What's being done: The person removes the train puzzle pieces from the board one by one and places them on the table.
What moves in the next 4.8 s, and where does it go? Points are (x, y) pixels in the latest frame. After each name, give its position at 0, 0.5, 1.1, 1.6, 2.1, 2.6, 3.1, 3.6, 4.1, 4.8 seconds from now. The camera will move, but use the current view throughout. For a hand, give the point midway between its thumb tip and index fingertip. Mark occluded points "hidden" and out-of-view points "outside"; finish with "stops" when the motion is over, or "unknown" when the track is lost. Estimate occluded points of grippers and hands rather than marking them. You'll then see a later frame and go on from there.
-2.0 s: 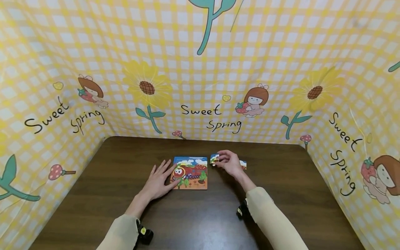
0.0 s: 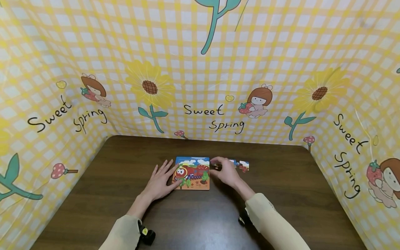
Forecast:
red and green edge puzzle piece: (203, 172) (203, 172) (204, 173) (204, 173) (203, 173) (203, 173) (201, 172) (199, 171) (206, 172) (228, 177)
right hand: (204, 165) (194, 171) (194, 172) (193, 173) (193, 174) (195, 171) (196, 170) (194, 170) (203, 170) (224, 175)

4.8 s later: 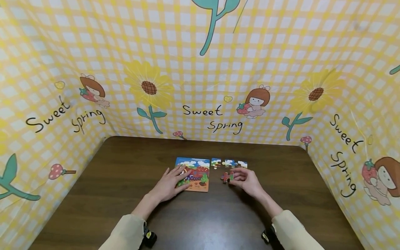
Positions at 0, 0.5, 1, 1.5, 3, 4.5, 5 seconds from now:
red and green edge puzzle piece: (227, 177) (240, 178) stops
right hand: (223, 175) (236, 175) (238, 178) (238, 180) (188, 174) (186, 172) (188, 168)

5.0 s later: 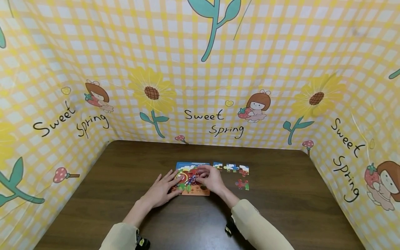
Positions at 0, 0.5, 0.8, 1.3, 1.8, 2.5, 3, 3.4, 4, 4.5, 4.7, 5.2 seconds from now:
red train body puzzle piece with wheels: (194, 176) (207, 176) (217, 178) (228, 182) stops
right hand: (190, 172) (201, 173) (212, 175) (223, 179) (227, 181) (226, 182) (227, 172) (212, 170) (186, 171) (181, 172) (180, 175) (181, 176)

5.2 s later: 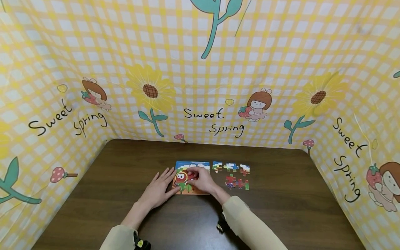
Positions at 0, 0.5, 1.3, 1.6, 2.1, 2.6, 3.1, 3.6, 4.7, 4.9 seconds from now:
train face puzzle piece: (182, 176) (182, 176) (185, 176) (186, 179) (186, 182) (187, 180) (187, 179) (189, 178) (205, 172) (212, 173)
right hand: (181, 175) (180, 174) (179, 177) (179, 179) (180, 179) (181, 180) (180, 179) (184, 175) (201, 171) (208, 173)

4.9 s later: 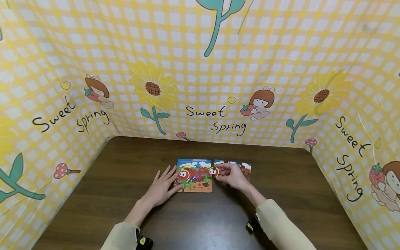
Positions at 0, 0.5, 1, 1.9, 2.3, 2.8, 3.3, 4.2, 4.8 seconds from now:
orange corner puzzle piece with cactus: (206, 185) (206, 185) (206, 185) (206, 185) (206, 185) (206, 185) (206, 185) (205, 183) (214, 182)
right hand: (209, 171) (212, 173) (213, 174) (213, 177) (212, 176) (198, 183) (197, 182) (197, 179) (208, 178)

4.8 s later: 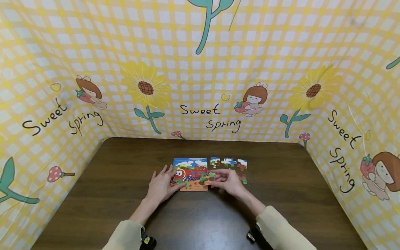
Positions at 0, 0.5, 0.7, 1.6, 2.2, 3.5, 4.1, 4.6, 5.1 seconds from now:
orange corner puzzle piece with cactus: (210, 179) (224, 187) (231, 189) (241, 190) stops
right hand: (204, 176) (218, 184) (224, 185) (235, 190) (236, 186) (188, 177) (188, 178) (183, 185) (184, 187)

